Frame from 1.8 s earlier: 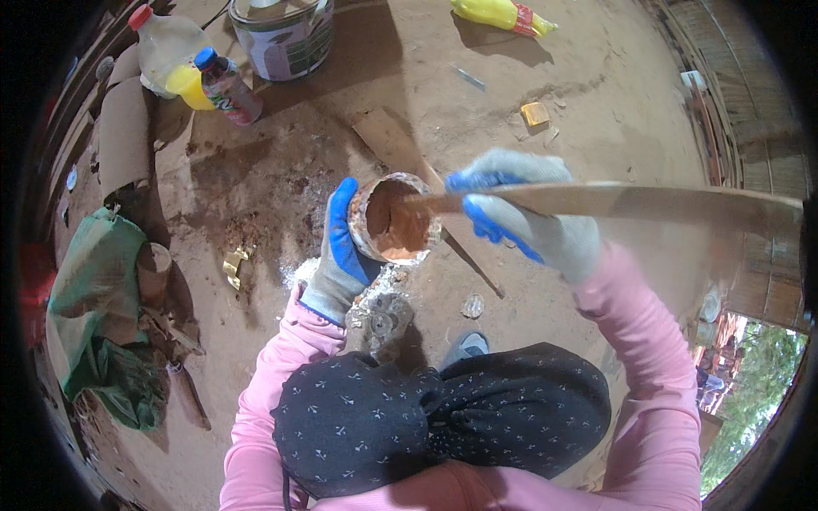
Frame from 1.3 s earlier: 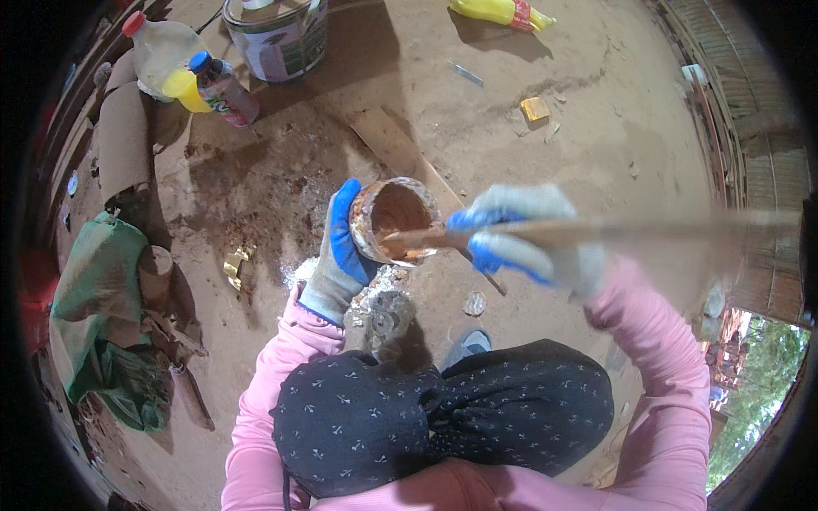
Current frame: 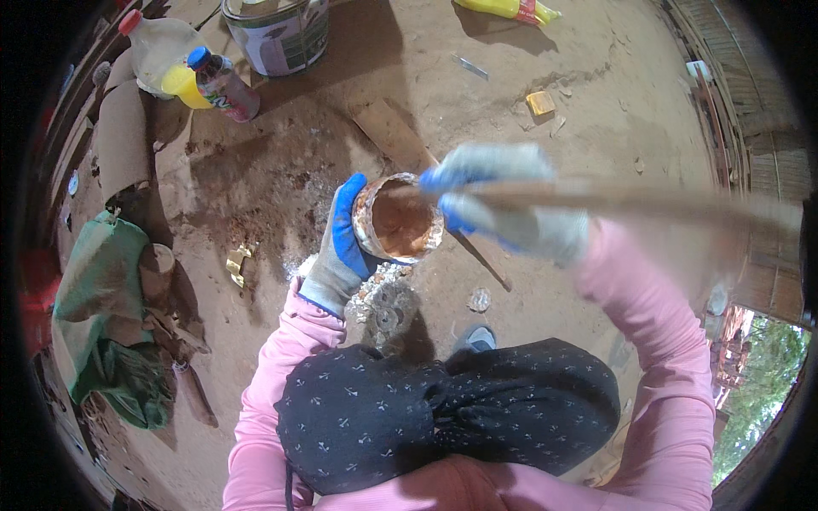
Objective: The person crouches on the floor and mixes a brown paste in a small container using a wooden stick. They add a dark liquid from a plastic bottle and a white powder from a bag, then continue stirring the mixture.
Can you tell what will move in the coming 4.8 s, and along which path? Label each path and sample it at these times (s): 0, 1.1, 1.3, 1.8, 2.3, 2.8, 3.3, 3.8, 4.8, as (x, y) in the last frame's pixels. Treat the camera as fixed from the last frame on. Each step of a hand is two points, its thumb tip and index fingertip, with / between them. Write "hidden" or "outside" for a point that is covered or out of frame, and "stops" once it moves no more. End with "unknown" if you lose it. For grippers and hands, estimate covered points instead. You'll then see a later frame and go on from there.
small round paste container: (397, 218) (387, 221) (390, 220) (387, 217) (381, 212) (386, 205) (382, 210) (373, 214) (388, 213)
long wooden stirring stick: (601, 199) (595, 216) (595, 237) (601, 182) (583, 264) (607, 179) (606, 203) (583, 220) (569, 267)
left hand: (351, 184)/(393, 183) (337, 187)/(372, 180) (339, 184)/(377, 180) (337, 189)/(371, 179) (328, 184)/(369, 172) (374, 236)/(364, 174) (339, 193)/(364, 167) (365, 210)/(373, 182) (332, 186)/(378, 178)
right hand: (454, 216)/(444, 194) (458, 236)/(450, 226) (448, 240)/(438, 217) (452, 211)/(443, 196) (441, 224)/(427, 198) (439, 210)/(429, 183) (457, 205)/(451, 188) (549, 230)/(535, 186) (489, 276)/(469, 242)

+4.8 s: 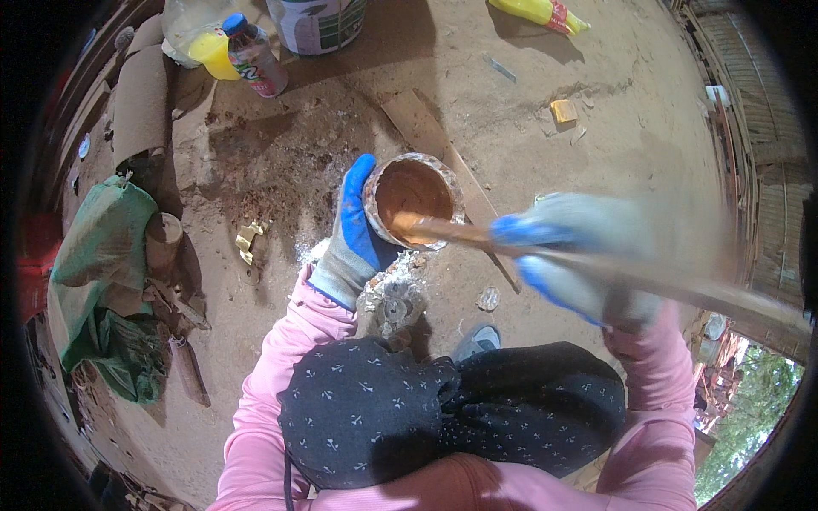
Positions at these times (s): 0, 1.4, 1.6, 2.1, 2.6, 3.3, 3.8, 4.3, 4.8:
small round paste container: (413, 202) (292, 245) (273, 232) (263, 234) stops
long wooden stirring stick: (601, 267) (396, 162) (369, 161) (352, 180) (358, 285) (348, 279) (354, 175) (360, 186) (368, 194)
left hand: (359, 168)/(406, 165) (253, 237)/(276, 224) (234, 233)/(257, 218) (234, 248)/(239, 232) (236, 249)/(237, 232) (235, 249)/(241, 234) (236, 248)/(240, 232) (238, 246)/(240, 228) (249, 250)/(244, 231)
right hand: (523, 270)/(508, 234) (305, 216)/(291, 215) (284, 207)/(276, 202) (293, 228)/(286, 201) (311, 258)/(276, 259) (330, 272)/(290, 274) (317, 187)/(305, 187) (311, 208)/(303, 194) (332, 225)/(320, 210)

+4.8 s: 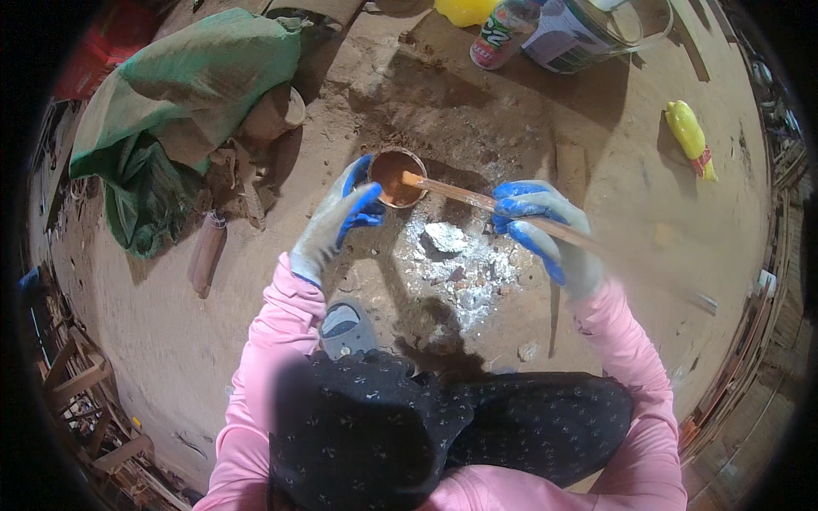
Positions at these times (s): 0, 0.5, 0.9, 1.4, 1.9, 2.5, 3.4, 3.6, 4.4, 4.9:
small round paste container: (396, 179) (400, 181) (416, 180) (543, 196) (573, 201) stops
long wooden stirring stick: (560, 231) (563, 229) (574, 231) (632, 287) (646, 302) (663, 300) (659, 299) (665, 302) (666, 302) (670, 297)
left hand: (375, 186)/(367, 162) (412, 207)/(375, 147) (421, 202)/(396, 146) (534, 220)/(546, 158) (563, 226)/(578, 174) (559, 226)/(573, 170) (564, 227)/(579, 171) (563, 227)/(579, 171) (560, 224)/(581, 172) (558, 223)/(577, 171)
right hand: (510, 232)/(506, 211) (518, 226)/(511, 205) (535, 230)/(531, 203) (627, 290)/(630, 270) (643, 304)/(646, 288) (664, 306)/(666, 291) (663, 301)/(662, 289) (670, 308)/(671, 296) (669, 298)/(668, 288) (673, 297)/(671, 284)

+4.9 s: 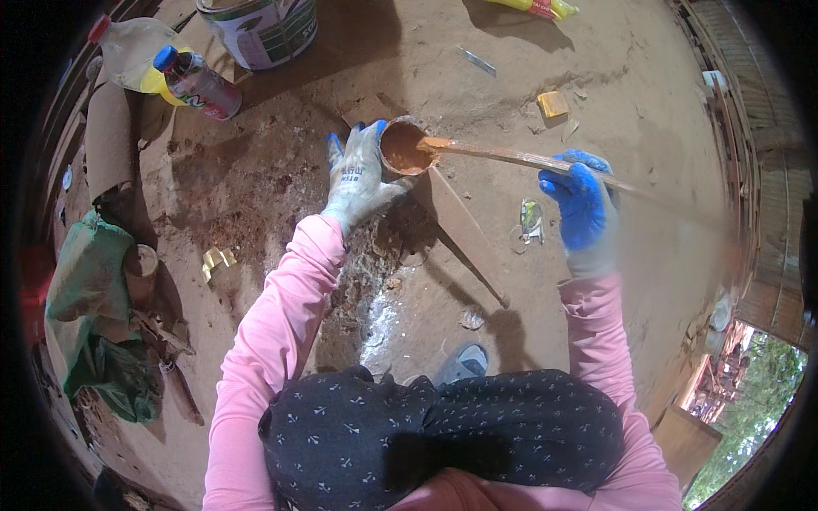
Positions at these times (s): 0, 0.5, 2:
long wooden stirring stick: (575, 171) (578, 179) (570, 192)
right hand: (577, 169)/(567, 156) (574, 173)/(566, 162) (575, 203)/(576, 177)

